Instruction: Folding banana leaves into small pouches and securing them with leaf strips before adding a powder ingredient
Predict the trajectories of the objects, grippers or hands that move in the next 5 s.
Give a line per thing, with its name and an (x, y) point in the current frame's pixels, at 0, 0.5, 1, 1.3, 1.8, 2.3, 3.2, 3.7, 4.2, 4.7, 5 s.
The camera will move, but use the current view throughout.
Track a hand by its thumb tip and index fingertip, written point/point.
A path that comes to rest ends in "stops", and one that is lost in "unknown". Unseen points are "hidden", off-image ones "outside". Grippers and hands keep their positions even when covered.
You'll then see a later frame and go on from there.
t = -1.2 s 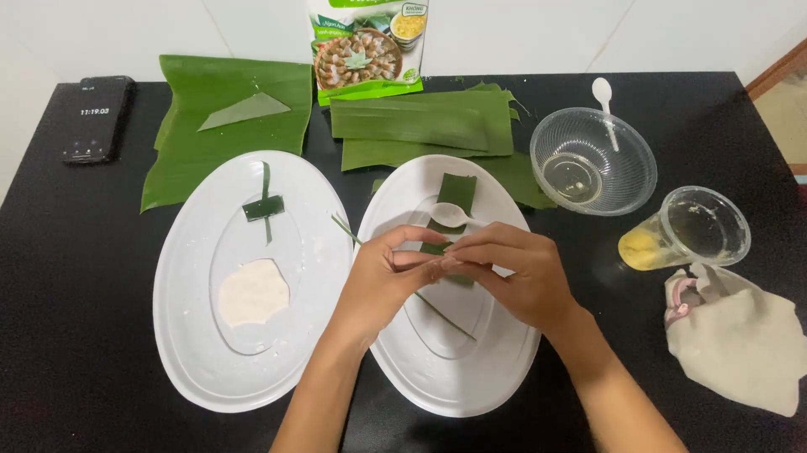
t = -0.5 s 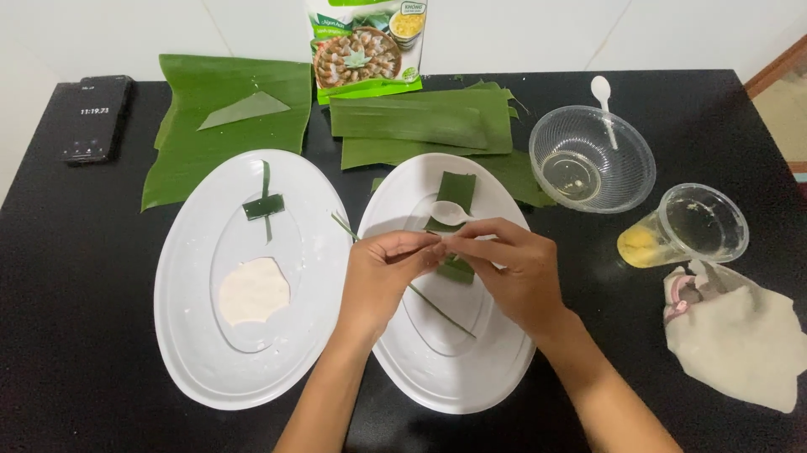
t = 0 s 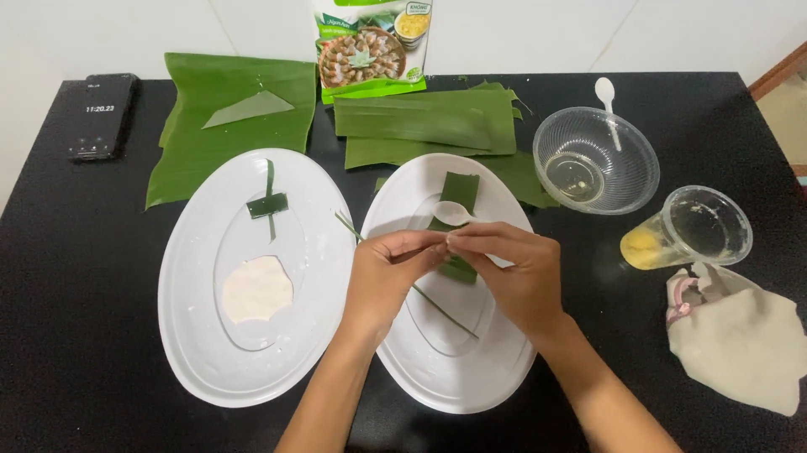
left hand: (458, 248)/(453, 234) (455, 245)/(444, 230) (464, 265)/(443, 230) (458, 272)/(441, 230) (450, 255)/(446, 244) (455, 251)/(451, 236) (468, 268)/(444, 229) (454, 257)/(441, 237) (458, 252)/(451, 237) (461, 264)/(441, 231) (463, 270)/(441, 233)
right hand: (455, 244)/(448, 237) (453, 255)/(450, 215) (448, 263)/(442, 252) (447, 269)/(443, 257) (457, 252)/(453, 247) (457, 248)/(451, 240) (449, 265)/(445, 254) (457, 259)/(449, 246) (458, 247)/(445, 246) (453, 262)/(446, 252) (445, 268)/(439, 255)

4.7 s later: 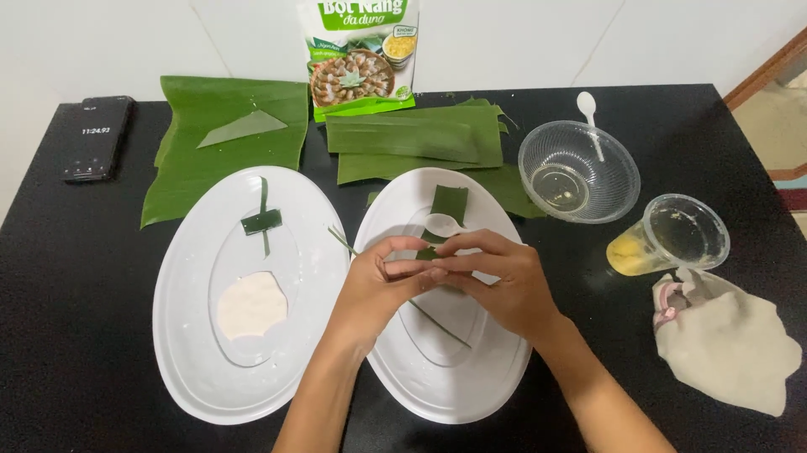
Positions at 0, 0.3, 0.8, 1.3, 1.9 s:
right hand: (442, 273)/(435, 264) (434, 279)/(428, 267) (440, 276)/(434, 262) (445, 261)/(435, 254) (442, 271)/(434, 247)

